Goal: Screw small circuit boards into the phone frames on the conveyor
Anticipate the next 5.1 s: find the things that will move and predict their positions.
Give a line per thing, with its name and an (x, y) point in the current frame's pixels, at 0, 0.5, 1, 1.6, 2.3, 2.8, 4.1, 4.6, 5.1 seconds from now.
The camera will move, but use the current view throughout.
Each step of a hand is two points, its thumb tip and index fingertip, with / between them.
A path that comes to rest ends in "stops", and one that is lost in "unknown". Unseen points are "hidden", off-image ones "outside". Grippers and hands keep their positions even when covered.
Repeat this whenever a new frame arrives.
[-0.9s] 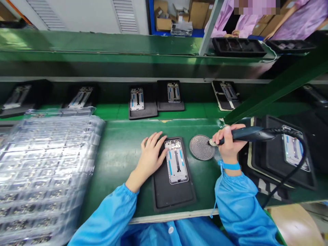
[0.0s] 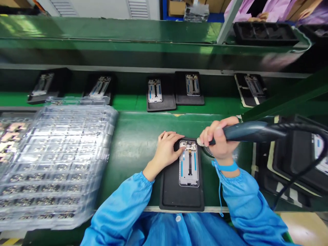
corded electric screwdriver: (243, 132) (223, 133) (226, 137) (226, 138) (225, 137) (227, 139) (217, 138) (229, 141) (239, 144)
small circuit board: hidden hidden hidden hidden hidden hidden hidden (20, 182) (34, 184)
left hand: (182, 147)/(184, 138) (186, 148)/(187, 139) (187, 148)/(188, 150) (188, 149)/(188, 147) (188, 148)/(190, 146) (188, 149)/(190, 146) (186, 150)/(186, 140) (26, 176)/(25, 183) (36, 180)/(30, 184)
right hand: (218, 129)/(222, 130) (197, 131)/(205, 131) (201, 135)/(207, 135) (202, 136)/(208, 136) (201, 134)/(208, 135) (202, 136)/(209, 136) (189, 137)/(200, 135) unknown

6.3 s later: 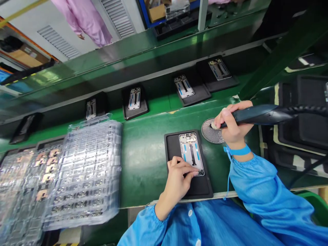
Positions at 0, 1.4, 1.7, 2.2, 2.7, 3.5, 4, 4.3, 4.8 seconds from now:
corded electric screwdriver: (249, 116) (258, 111) (257, 114) (233, 125) (213, 132) (267, 134) (271, 115) (276, 110) (286, 111)
black tray with phone frame: (188, 164) (182, 143) (182, 143) (182, 143) (181, 145) (171, 125) (155, 88) stops
black tray with phone frame: (189, 87) (189, 87) (189, 87) (189, 87) (189, 87) (189, 87) (211, 82) (210, 78) (183, 115)
small circuit board: (198, 172) (195, 149) (195, 149) (199, 148) (201, 148) hidden hidden hidden hidden
left hand: (195, 172)/(200, 171) (192, 148)/(186, 131) (191, 148)/(186, 131) (193, 148)/(190, 133) (196, 148)/(191, 132) (159, 121)/(157, 116) (206, 95)/(205, 90) (212, 92)/(213, 90) (166, 132)/(173, 133)
right hand: (223, 110)/(230, 113) (229, 110)/(240, 112) (226, 113)/(238, 114) (209, 128)/(216, 127) (194, 136)/(202, 135) (229, 126)/(234, 129) (247, 103)/(252, 110) (248, 100)/(253, 107) (256, 102)/(260, 109)

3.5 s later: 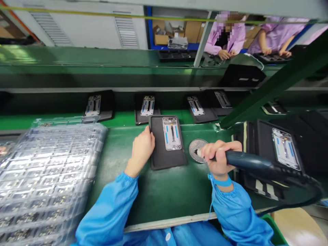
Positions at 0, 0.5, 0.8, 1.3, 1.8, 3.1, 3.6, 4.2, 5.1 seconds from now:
corded electric screwdriver: (245, 161) (246, 146) (248, 142) (255, 145) (235, 142) (188, 142) (185, 142) (197, 143) (200, 150)
black tray with phone frame: (168, 141) (160, 106) stops
black tray with phone frame: (200, 108) (208, 105) (208, 103) (186, 129) (173, 175) (177, 188) (177, 188) (179, 189) (181, 187)
left hand: (150, 135)/(149, 129) (196, 119)/(195, 115) (200, 117)/(202, 116) (158, 147)/(165, 149) (154, 179)/(159, 177) (168, 160)/(174, 150) (169, 161)/(175, 150) (175, 163)/(175, 157) (177, 165)/(178, 165)
right hand: (218, 150)/(220, 153) (230, 134)/(232, 140) (230, 132)/(233, 137) (236, 134)/(238, 140) (217, 137)/(222, 140) (168, 143)/(178, 141) (165, 145)/(175, 143) (178, 143)/(185, 144) (183, 151)/(190, 150)

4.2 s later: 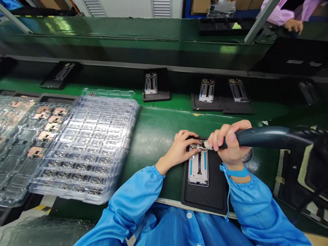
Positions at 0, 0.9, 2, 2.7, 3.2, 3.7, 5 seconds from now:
corded electric screwdriver: (254, 137) (262, 147) (239, 136) (223, 127) hidden hidden (309, 154)
black tray with phone frame: (205, 176) (206, 175) (205, 174) (204, 175) (204, 175) (204, 175) (201, 169)
small circuit board: hidden hidden hidden hidden (73, 168) (86, 172) (205, 181)
left hand: (200, 150)/(201, 145) (202, 153)/(202, 153) (194, 145)/(197, 133) (185, 144)/(190, 137) (82, 163)/(88, 164) (85, 166)/(79, 171) (192, 177)/(193, 166)
right hand: (227, 132)/(230, 134) (238, 142)/(238, 143) (213, 131)/(220, 132) (195, 128)/(204, 129) unknown

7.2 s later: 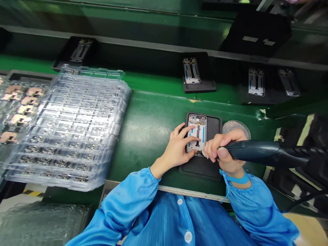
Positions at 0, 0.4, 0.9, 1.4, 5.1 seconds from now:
corded electric screwdriver: (249, 151) (241, 158) (275, 162) (302, 153) hidden
black tray with phone frame: (202, 145) (203, 145) (186, 140) (154, 110) (116, 54)
left hand: (193, 151)/(199, 142) (188, 138)/(185, 125) (169, 128)/(169, 121) (161, 129)/(156, 113) (175, 158)/(177, 159)
right hand: (217, 150)/(222, 147) (202, 155)/(213, 153) (238, 149)/(247, 149) (269, 135)/(273, 140) unknown

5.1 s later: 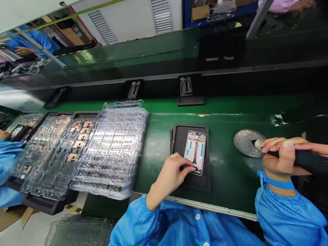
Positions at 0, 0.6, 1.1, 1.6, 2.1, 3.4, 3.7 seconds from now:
corded electric screwdriver: hidden (310, 159) (326, 132) (326, 136) (313, 135) (266, 156) (261, 157)
black tray with phone frame: (191, 157) (190, 157) (200, 149) (206, 144) (208, 143) (213, 143) (214, 143)
small circuit board: (196, 170) (196, 173) (207, 165) (214, 159) (218, 158) stops
left hand: (193, 169)/(195, 170) (193, 170)/(194, 162) (200, 162)/(202, 156) (207, 155)/(210, 155) (209, 155)/(213, 153) (214, 158)/(218, 149) (212, 149)/(214, 135)

